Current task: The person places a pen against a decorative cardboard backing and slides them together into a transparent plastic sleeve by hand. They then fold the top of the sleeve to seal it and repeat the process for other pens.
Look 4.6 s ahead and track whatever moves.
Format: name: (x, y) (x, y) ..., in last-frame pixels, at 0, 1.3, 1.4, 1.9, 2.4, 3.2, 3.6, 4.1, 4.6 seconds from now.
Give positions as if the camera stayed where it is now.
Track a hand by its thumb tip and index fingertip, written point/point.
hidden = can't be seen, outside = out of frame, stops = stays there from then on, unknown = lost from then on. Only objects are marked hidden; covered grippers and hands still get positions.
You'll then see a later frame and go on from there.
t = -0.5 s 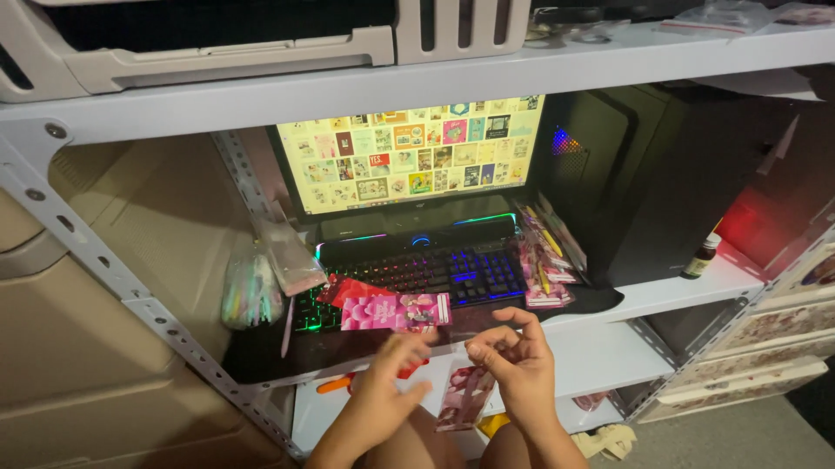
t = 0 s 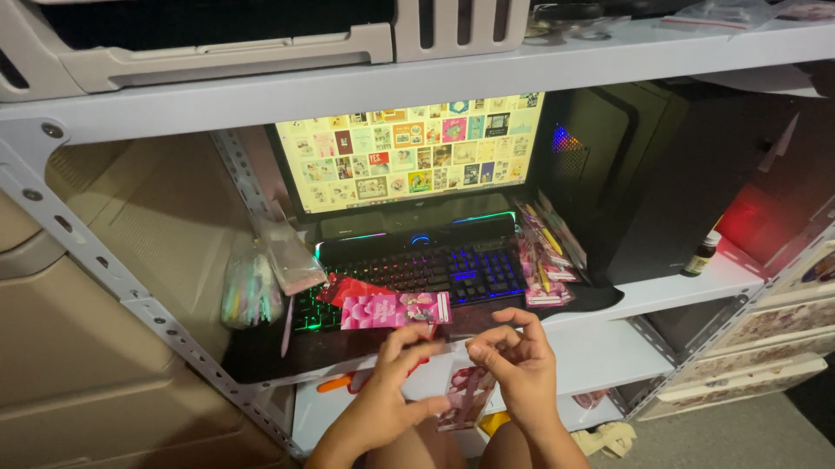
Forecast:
clear sleeve with purple pen and pink heart card: (467, 391) (468, 392) (466, 392) (457, 388) (456, 381) (452, 379) (447, 382) (447, 384) (450, 398)
right hand: (477, 352)/(497, 318) (480, 348)/(498, 315) (476, 349)/(495, 316) (484, 360)/(507, 331) (482, 354)/(483, 344) (479, 356)/(481, 341) (477, 353)/(481, 347) (479, 339)/(476, 336) (480, 331)/(478, 333)

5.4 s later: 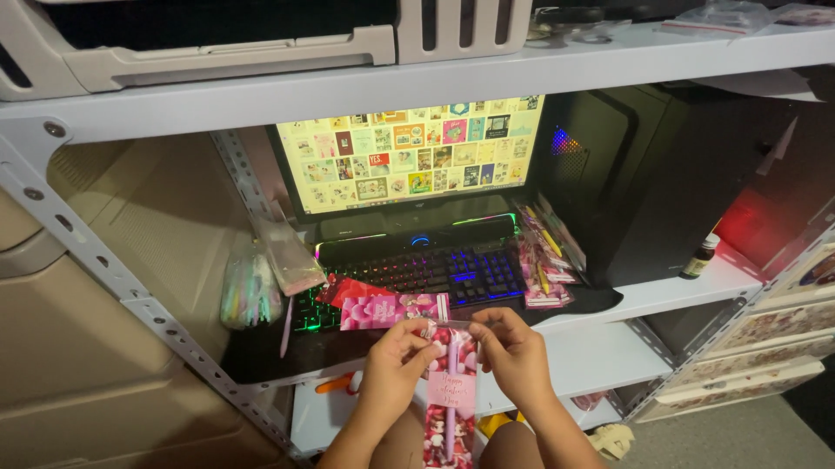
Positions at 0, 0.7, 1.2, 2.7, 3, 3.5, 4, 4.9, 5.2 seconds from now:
clear sleeve with purple pen and pink heart card: (451, 395) (513, 308) (552, 242) stops
left hand: (437, 353)/(431, 325) (424, 359)/(410, 324) (374, 388)/(361, 364) (260, 324)/(260, 316) (257, 328)/(249, 301) (262, 320)/(265, 305) (259, 327)/(246, 299) (250, 318)/(244, 309) (247, 310)/(244, 307)
right hand: (475, 330)/(476, 323) (541, 324)/(532, 323) (584, 263)/(597, 256) (470, 344)/(468, 335) stops

